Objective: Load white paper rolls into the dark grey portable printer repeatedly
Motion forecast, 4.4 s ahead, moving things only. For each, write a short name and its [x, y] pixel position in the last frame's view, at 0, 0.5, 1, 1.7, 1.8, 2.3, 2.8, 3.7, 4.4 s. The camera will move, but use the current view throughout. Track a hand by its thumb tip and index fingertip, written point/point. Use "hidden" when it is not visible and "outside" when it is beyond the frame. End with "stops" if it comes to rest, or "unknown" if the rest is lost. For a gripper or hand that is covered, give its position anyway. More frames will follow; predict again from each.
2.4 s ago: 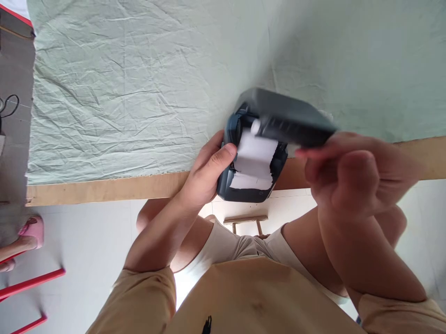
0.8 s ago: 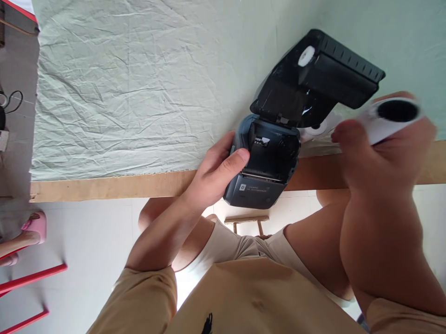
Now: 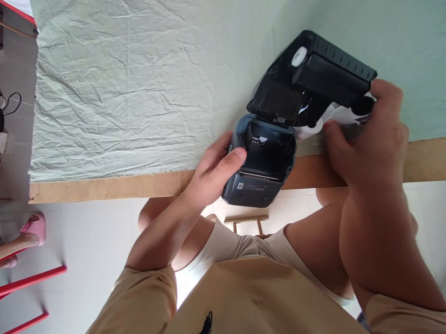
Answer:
white paper roll with wide black core: [351, 113] [360, 103] stops
white paper roll with narrow black core: [309, 129] [309, 129] [308, 131] [306, 136] [306, 135] [306, 141] [309, 140] stops
left hand: [237, 146]/[256, 152] [235, 145]/[258, 149] [238, 144]/[258, 150] [229, 141]/[263, 145] [229, 142]/[263, 146] [229, 140]/[261, 146] [231, 140]/[261, 146] [225, 144]/[258, 147] [245, 80]/[265, 95]
right hand: [325, 131]/[355, 86] [319, 139]/[339, 89] [302, 136]/[298, 128] [302, 146]/[303, 125] [295, 147]/[305, 122] [287, 155]/[296, 125] [290, 147]/[296, 128] [294, 148]/[297, 120] [294, 145]/[286, 129]

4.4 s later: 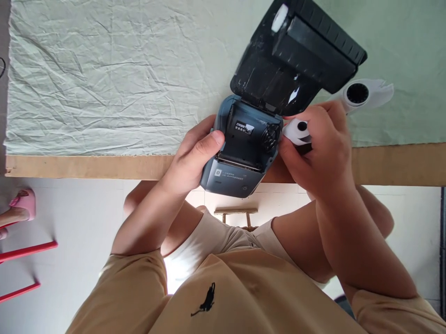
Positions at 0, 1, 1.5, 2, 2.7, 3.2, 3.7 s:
white paper roll with narrow black core: [298, 131] [301, 124] [302, 125] [296, 132] [247, 122] [235, 138] [241, 167]
right hand: [282, 139]/[274, 121] [282, 134]/[278, 117] [282, 134]/[282, 122] [281, 147]/[289, 111] [231, 147]/[229, 122] [236, 169]/[240, 160] [310, 142]/[298, 101]

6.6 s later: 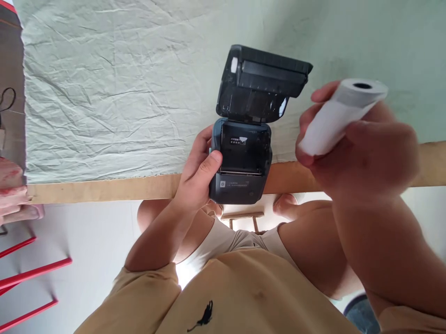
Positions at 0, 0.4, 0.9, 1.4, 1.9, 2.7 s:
white paper roll with wide black core: [342, 110] [342, 110] [342, 110] [328, 112] [336, 115] hidden
white paper roll with narrow black core: [339, 115] [303, 126] [287, 129] [287, 129] [287, 129] hidden
right hand: [309, 120]/[303, 116] [276, 138]/[283, 125] unknown

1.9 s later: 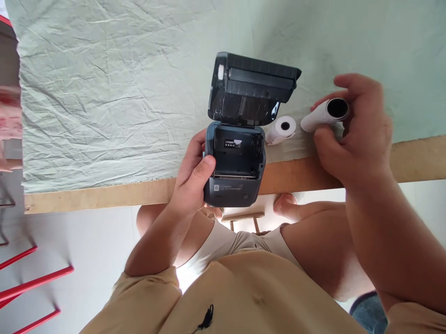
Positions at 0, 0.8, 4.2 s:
white paper roll with wide black core: [326, 114] hidden [239, 171]
left hand: [196, 157]/[218, 137] [203, 157]/[225, 139] [191, 178]/[233, 162]
right hand: [307, 131]/[315, 88] [276, 150]/[267, 147] [267, 151]/[257, 171]

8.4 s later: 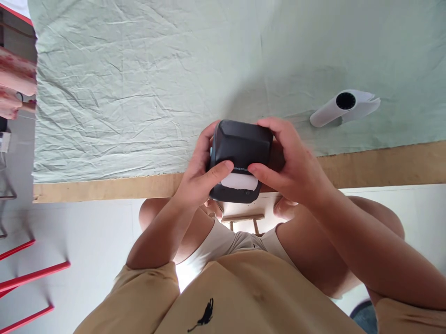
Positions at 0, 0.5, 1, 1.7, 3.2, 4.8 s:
dark grey portable printer: [240, 160] [239, 159] [243, 158] [246, 172] [245, 162] [246, 162]
white paper roll with wide black core: [336, 108] [336, 108] [336, 108] [336, 108] [334, 104] [324, 144]
white paper roll with narrow black core: [239, 181] [235, 183] [241, 176] [253, 169] [290, 137] [290, 137]
right hand: [245, 168]/[246, 133] [245, 181]/[246, 124] [263, 165]/[272, 141] [260, 165]/[247, 161] [312, 123]/[329, 91] [271, 159]/[282, 148]

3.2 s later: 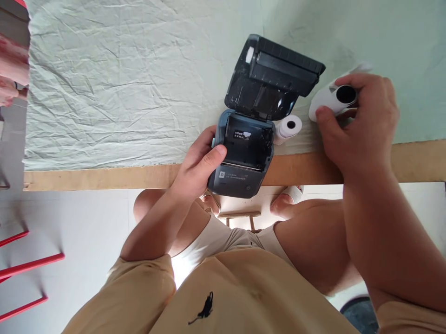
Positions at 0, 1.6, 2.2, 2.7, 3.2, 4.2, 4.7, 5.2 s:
white paper roll with wide black core: [334, 100] [323, 131] [237, 155] [242, 157] [234, 177] [235, 177] [236, 175] [237, 173]
left hand: [214, 142]/[232, 141] [215, 147]/[234, 143] [209, 155]/[233, 128] [230, 187]/[222, 111] [223, 152]/[235, 128] [199, 157]/[229, 125] [217, 150]/[229, 125] [227, 145]/[235, 128]
right hand: [312, 119]/[331, 86] [269, 149]/[281, 140] [252, 159]/[245, 170] [302, 138]/[311, 86] [253, 155]/[261, 133] [296, 141]/[311, 159] [268, 165]/[285, 184] [258, 161]/[287, 189]

